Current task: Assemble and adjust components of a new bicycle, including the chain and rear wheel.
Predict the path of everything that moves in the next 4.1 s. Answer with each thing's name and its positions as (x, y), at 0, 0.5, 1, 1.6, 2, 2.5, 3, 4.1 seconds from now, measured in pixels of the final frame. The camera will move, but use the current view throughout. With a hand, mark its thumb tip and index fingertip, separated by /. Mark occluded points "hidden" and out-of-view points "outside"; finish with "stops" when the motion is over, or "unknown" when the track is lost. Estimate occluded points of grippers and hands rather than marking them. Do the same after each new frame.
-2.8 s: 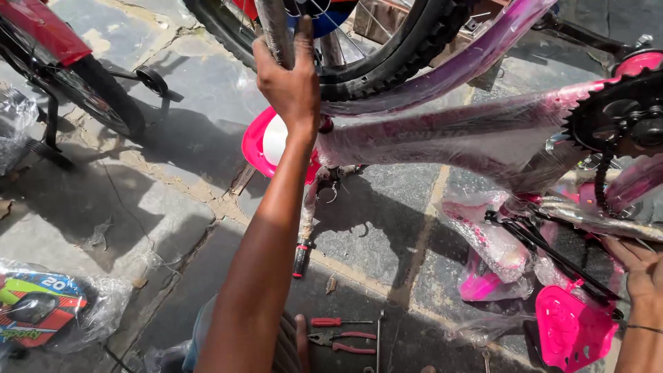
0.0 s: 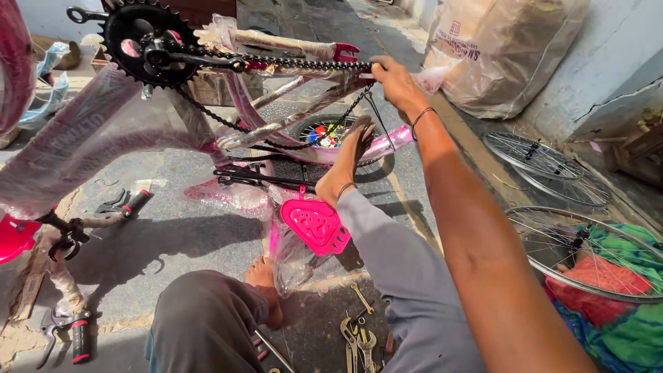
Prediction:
pink bicycle frame: (171, 114) (158, 97) (130, 86) (139, 92) (130, 95) (152, 108) (157, 123) hidden
bicycle chain: (271, 64) (268, 54) (259, 59) (242, 65) (240, 66) (258, 78) (290, 64) (274, 234)
right hand: (379, 60)/(378, 59) (370, 57)/(374, 62) (381, 43)/(368, 42) (380, 85)/(366, 83) (380, 76)/(366, 77) (394, 81)/(367, 87) (413, 154)/(407, 156) (416, 125)/(419, 125)

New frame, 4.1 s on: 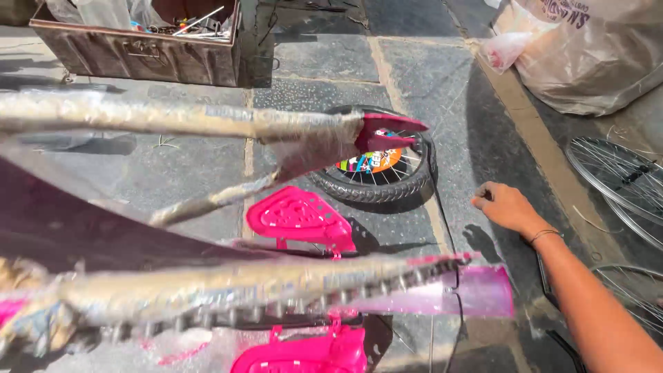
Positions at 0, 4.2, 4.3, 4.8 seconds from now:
pink bicycle frame: hidden (196, 319) (195, 317) (156, 316)
rear wheel with cartoon disc: (371, 155) (474, 114) (467, 119) (436, 228)
bicycle chain: (259, 309) (289, 341) (289, 341) (300, 342)
right hand: (476, 196)/(480, 193) (576, 19)/(527, 22) (566, 24)/(516, 28) (506, 191)/(480, 185)

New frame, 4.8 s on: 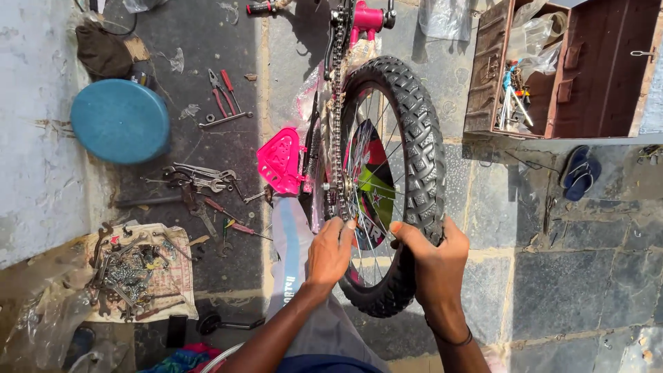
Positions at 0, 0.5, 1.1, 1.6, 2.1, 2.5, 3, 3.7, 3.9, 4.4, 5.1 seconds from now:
rear wheel with cartoon disc: (385, 189) (383, 197) (386, 200) (388, 203) (388, 197) (383, 172) (388, 168) (362, 187) (370, 189) (369, 186) (358, 190)
bicycle chain: (337, 119) (349, 119) (351, 116) (363, 80) stops
left hand: (350, 225)/(342, 234) (352, 220)/(347, 239) (344, 220)/(326, 197) (344, 205)/(342, 200) (346, 202)/(342, 195) (344, 198)/(341, 190) (347, 196)/(345, 188) (340, 191)/(340, 188) (341, 191)/(341, 187) (345, 189)/(345, 185) (334, 192)/(336, 186)
right hand: (397, 230)/(405, 226) (397, 234)/(405, 229) (403, 253)/(411, 251) (395, 251)/(406, 246) (398, 241)/(412, 234) (403, 229)/(417, 219) (415, 215)/(425, 206) (387, 189)/(383, 184) (392, 184)/(386, 177) (397, 187)/(393, 181) (395, 188)/(392, 183)

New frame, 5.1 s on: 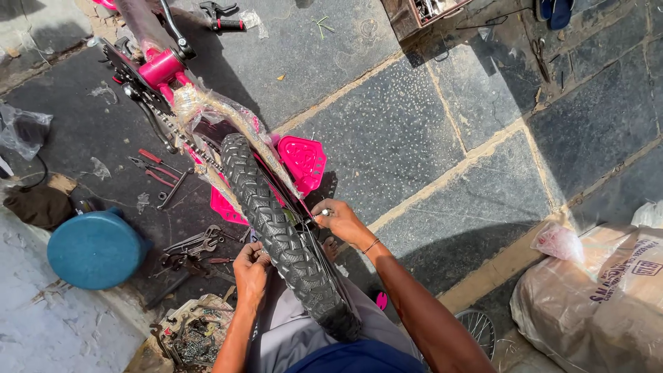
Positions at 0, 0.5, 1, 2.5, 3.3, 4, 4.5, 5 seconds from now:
pink bicycle frame: (186, 99) (186, 99) (186, 99) (186, 99) (186, 99) (208, 110) (211, 109) (201, 115)
rear wheel with cartoon disc: (287, 236) (285, 234) (292, 233) (297, 245) (290, 242) (309, 242) (324, 240) (329, 241)
left hand: (268, 251)/(268, 243) (269, 246)/(269, 242) (269, 244)/(270, 239) (265, 258)/(268, 251) (270, 256)/(274, 250) (251, 230)/(269, 236) (254, 224)/(272, 228) (263, 226)/(280, 233)
right hand: (317, 217)/(314, 212) (316, 214)/(314, 213) (325, 197)/(317, 203) (319, 221)/(315, 222) (316, 228)/(314, 225) (329, 221)/(325, 228) (342, 224)/(340, 231) (350, 227)/(348, 228)

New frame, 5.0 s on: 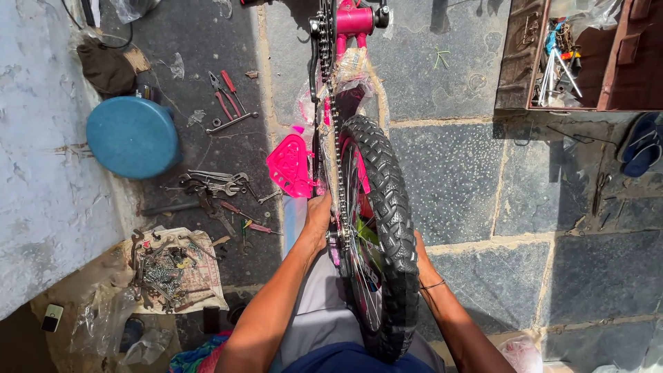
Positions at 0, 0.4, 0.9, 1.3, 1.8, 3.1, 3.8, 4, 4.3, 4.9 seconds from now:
pink bicycle frame: (352, 60) (348, 66) (343, 62) (333, 66) (314, 59) (337, 60) stops
rear wheel with cartoon disc: (377, 234) (362, 234) (369, 234) (359, 227) (349, 222) (378, 212) (364, 215) (360, 217) (362, 218) (358, 211)
left hand: (331, 188)/(341, 203) (328, 193)/(335, 198) (333, 186)/(335, 203) (330, 188)/(337, 201) (332, 182)/(340, 186) (333, 210)/(338, 204) (321, 198)/(321, 221) (323, 226)/(316, 214) (318, 223)/(314, 206) (319, 208)/(316, 207)
right hand: (398, 232)/(395, 232) (395, 224)/(385, 231) (390, 228)/(381, 224) (394, 217)/(385, 233) (397, 196)/(389, 215) (425, 191)/(407, 221) (395, 195)/(389, 215) (388, 195)/(387, 214) (397, 192)/(382, 209) (392, 190)/(383, 219)

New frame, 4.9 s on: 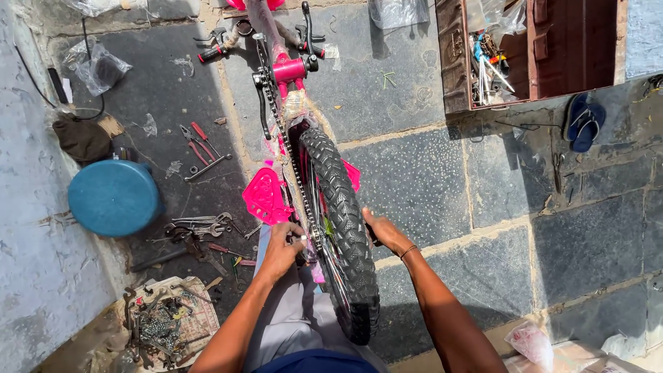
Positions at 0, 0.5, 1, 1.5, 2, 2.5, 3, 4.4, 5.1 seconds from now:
rear wheel with cartoon disc: (338, 234) (335, 231) (336, 234) (338, 232) (340, 231) (332, 237) (291, 181) stops
black crank and chainring: (263, 78) (263, 78) (263, 78) (263, 78) (263, 78) (251, 74) outside outside outside
left hand: (301, 239)/(299, 238) (300, 233)/(296, 239) (303, 232)/(298, 241) (305, 234)/(306, 234) (307, 235)/(304, 231) (269, 135)/(266, 131) (245, 56)/(249, 58) (231, 13)/(234, 17) (229, 42)/(247, 76)
right hand: (364, 209)/(363, 236) (362, 203)/(364, 231) (364, 198)/(356, 218) (363, 217)/(355, 214) (354, 222)/(353, 217) (342, 324)/(343, 319) (278, 202)/(284, 199) (277, 212)/(279, 212) (278, 220)/(289, 214)

